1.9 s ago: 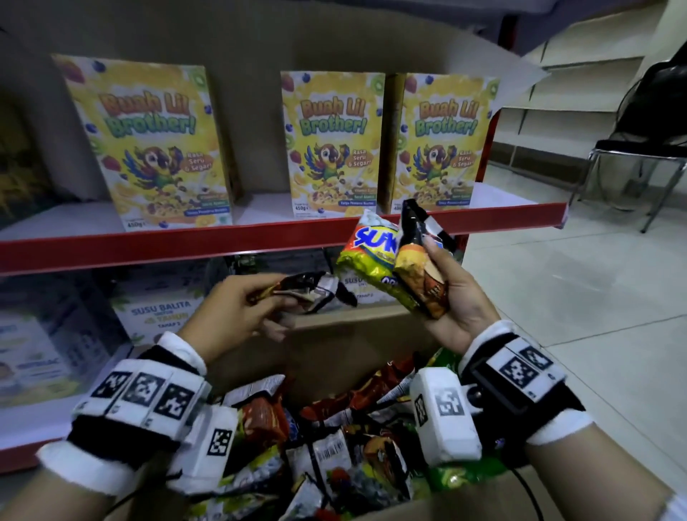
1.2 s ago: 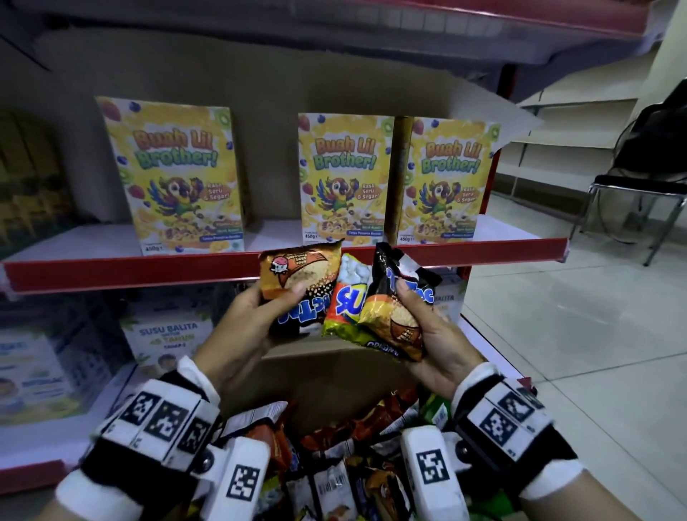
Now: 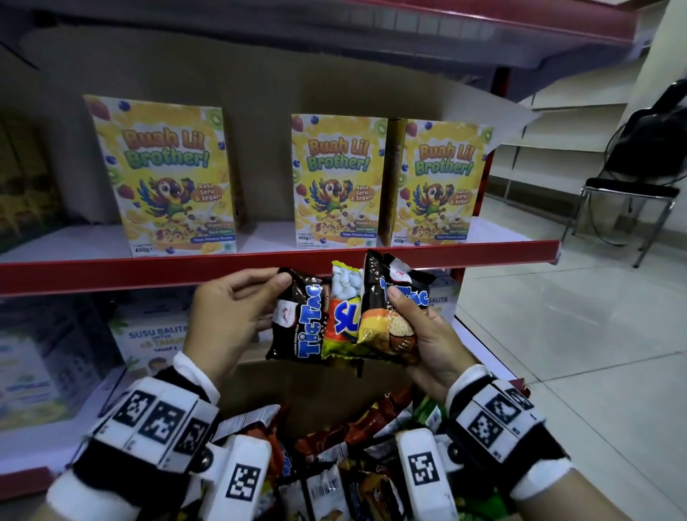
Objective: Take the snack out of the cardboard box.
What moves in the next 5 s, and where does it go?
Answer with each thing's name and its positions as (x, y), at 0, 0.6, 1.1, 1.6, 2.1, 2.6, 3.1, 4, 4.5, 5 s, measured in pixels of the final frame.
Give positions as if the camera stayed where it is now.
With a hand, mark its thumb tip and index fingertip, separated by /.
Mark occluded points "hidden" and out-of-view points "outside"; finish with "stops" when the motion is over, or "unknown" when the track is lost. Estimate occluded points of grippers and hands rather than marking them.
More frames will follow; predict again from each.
black Tic Tac snack packet: (392, 308) (384, 302) (408, 301) (393, 304) (396, 299) (366, 310) (349, 309) outside outside hidden
yellow-green Sukro snack packet: (345, 312) (340, 301) (359, 305) (354, 306) (341, 314) (333, 290) (311, 275) hidden hidden hidden
black Tic Tac snack packet: (299, 317) (294, 292) (301, 340) (315, 318) (282, 303) (285, 301) (271, 289) outside hidden hidden
left hand: (286, 278)/(284, 270) (293, 287)/(283, 273) (296, 302)/(291, 288) (316, 307)/(311, 283) (313, 310)/(314, 295) (330, 324)/(315, 287) (319, 314)/(296, 285) outside unknown
right hand: (387, 292)/(366, 295) (382, 287)/(357, 290) (405, 284)/(372, 282) (389, 287)/(367, 292) (391, 285)/(383, 290) (361, 290)/(377, 282) (344, 319)/(365, 290) outside unknown

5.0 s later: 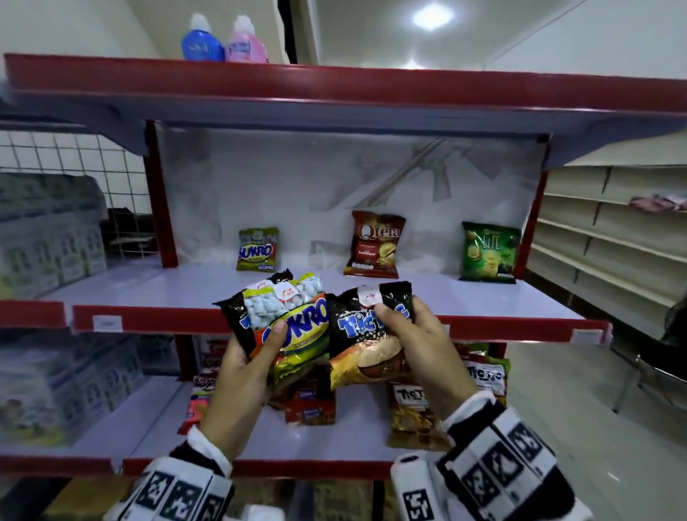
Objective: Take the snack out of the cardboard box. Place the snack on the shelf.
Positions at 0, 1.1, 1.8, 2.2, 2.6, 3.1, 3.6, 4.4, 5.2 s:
black Tic Tac snack packet: (370, 334) (252, 247) (198, 247) (161, 264) (161, 264) (164, 265) (186, 250) (209, 236) hidden
yellow-green Sukro snack packet: (293, 325) (1, 195) (10, 196) (98, 205) (201, 236) (142, 205) (142, 205) (213, 242) (250, 258)
black Tic Tac snack packet: (238, 317) (59, 226) (71, 223) (144, 215) (172, 229) (142, 225) (147, 223) (199, 257) (195, 257)
left hand: (274, 327)/(275, 302) (90, 233)/(98, 222) (100, 226)/(104, 214) (161, 218)/(172, 209) (174, 233)/(178, 229) (147, 220)/(154, 221) (149, 220)/(146, 225) (192, 243)/(185, 241) (190, 205)/(191, 209)
right hand: (371, 301)/(370, 293) (254, 239)/(266, 239) (207, 234)/(222, 241) (188, 232)/(197, 204) (249, 254)/(270, 231) (176, 287)/(189, 270) (194, 235)/(200, 234) (247, 253)/(267, 226) (237, 208)/(248, 198)

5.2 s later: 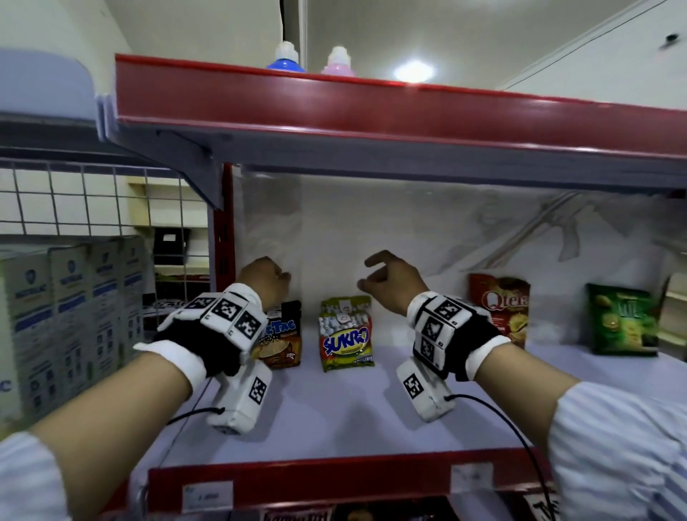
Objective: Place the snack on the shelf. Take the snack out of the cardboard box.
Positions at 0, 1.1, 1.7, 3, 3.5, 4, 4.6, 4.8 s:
left hand: (291, 276)/(285, 280) outside outside outside outside outside outside outside
right hand: (360, 280)/(367, 264) outside outside outside outside outside outside outside

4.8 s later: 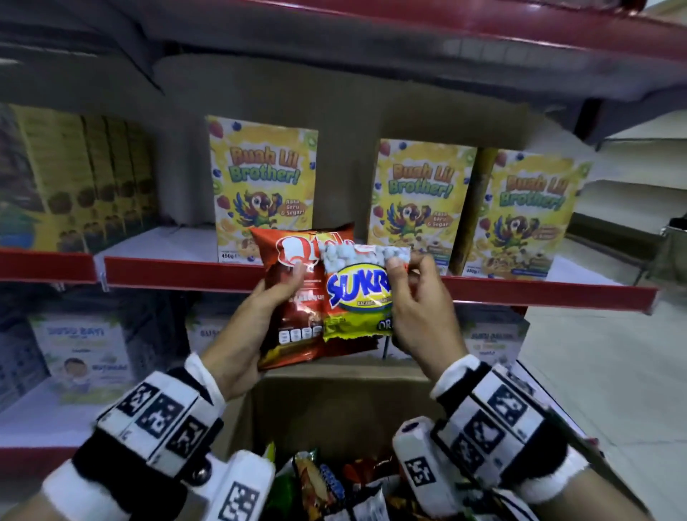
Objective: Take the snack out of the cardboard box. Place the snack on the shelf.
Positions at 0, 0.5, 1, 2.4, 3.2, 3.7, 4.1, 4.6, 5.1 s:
red Qtela chips bag: (298, 295) (262, 300) (249, 316) (285, 249) (288, 259) (300, 258) (301, 236) outside outside
yellow-green Sukro snack packet: (362, 290) (319, 295) (306, 314) (336, 252) (325, 273) (327, 274) (333, 258) outside outside
black Tic Tac snack packet: hidden hidden hidden (413, 247) (387, 277) (378, 276) (382, 257) outside hidden
left hand: (313, 273)/(314, 268) (300, 308)/(282, 277) (292, 329)/(276, 295) (331, 279)/(296, 217) (337, 285)/(303, 228) (334, 282)/(310, 242) (340, 258)/(303, 236) outside unknown
right hand: (390, 258)/(392, 272) (373, 309)/(360, 330) (371, 490)/(355, 467) (422, 249)/(447, 194) (390, 269)/(385, 247) (384, 272)/(383, 251) (383, 256)/(384, 239) outside unknown

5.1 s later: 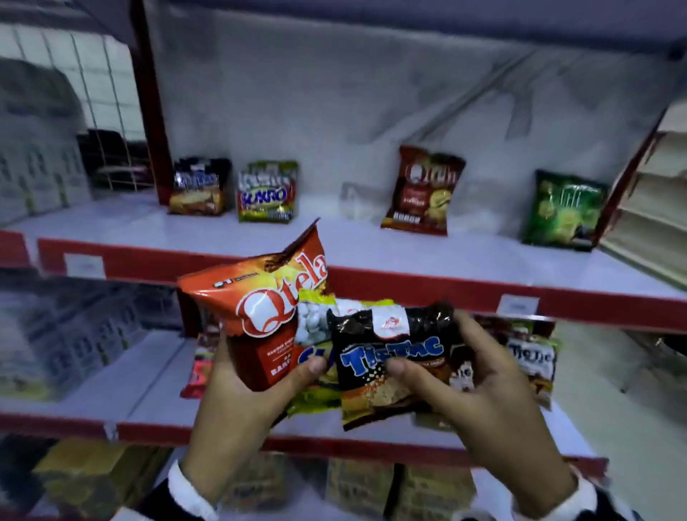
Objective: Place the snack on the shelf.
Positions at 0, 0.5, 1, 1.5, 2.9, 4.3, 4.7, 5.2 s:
red Qtela chips bag: (265, 312) (105, 151) (36, 73) (109, 121) (331, 153) (359, 205) (352, 205) (352, 201)
yellow-green Sukro snack packet: (315, 352) (210, 200) (134, 116) (184, 158) (255, 208) stops
black Tic Tac snack packet: (393, 362) (310, 133) (189, 185) (191, 206) stops
left hand: (325, 381)/(276, 317) (131, 164)/(109, 131) (28, 64)/(24, 44) (103, 120)/(92, 87) (317, 112)/(315, 124) (354, 193)/(336, 176) (348, 192)/(325, 176) (356, 183)/(316, 156)
right hand: (397, 377)/(411, 325) (294, 117)/(305, 96) (186, 177)/(204, 174) (169, 117)/(190, 132) (336, 129)/(362, 98) (436, 198)/(470, 180) (429, 201)/(462, 181) (439, 183)/(473, 178)

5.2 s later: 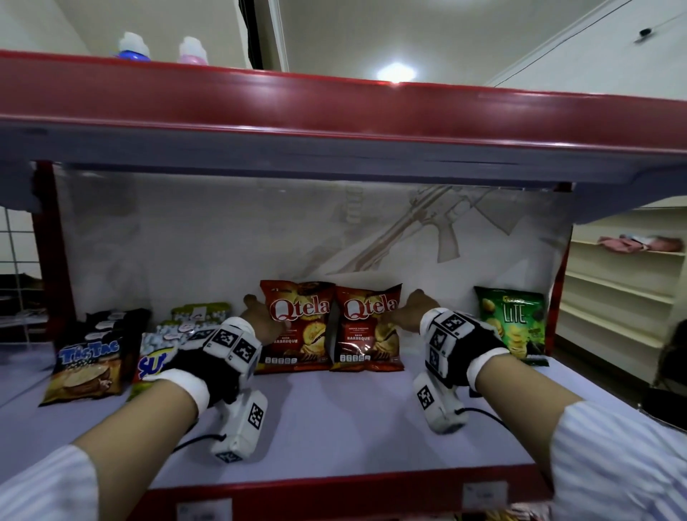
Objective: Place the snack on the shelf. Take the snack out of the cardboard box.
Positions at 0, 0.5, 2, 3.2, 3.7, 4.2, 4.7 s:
left hand: (289, 321)/(245, 293) (283, 302)/(277, 302) outside outside outside outside outside
right hand: (379, 316)/(414, 301) (393, 291)/(395, 286) outside outside outside outside outside

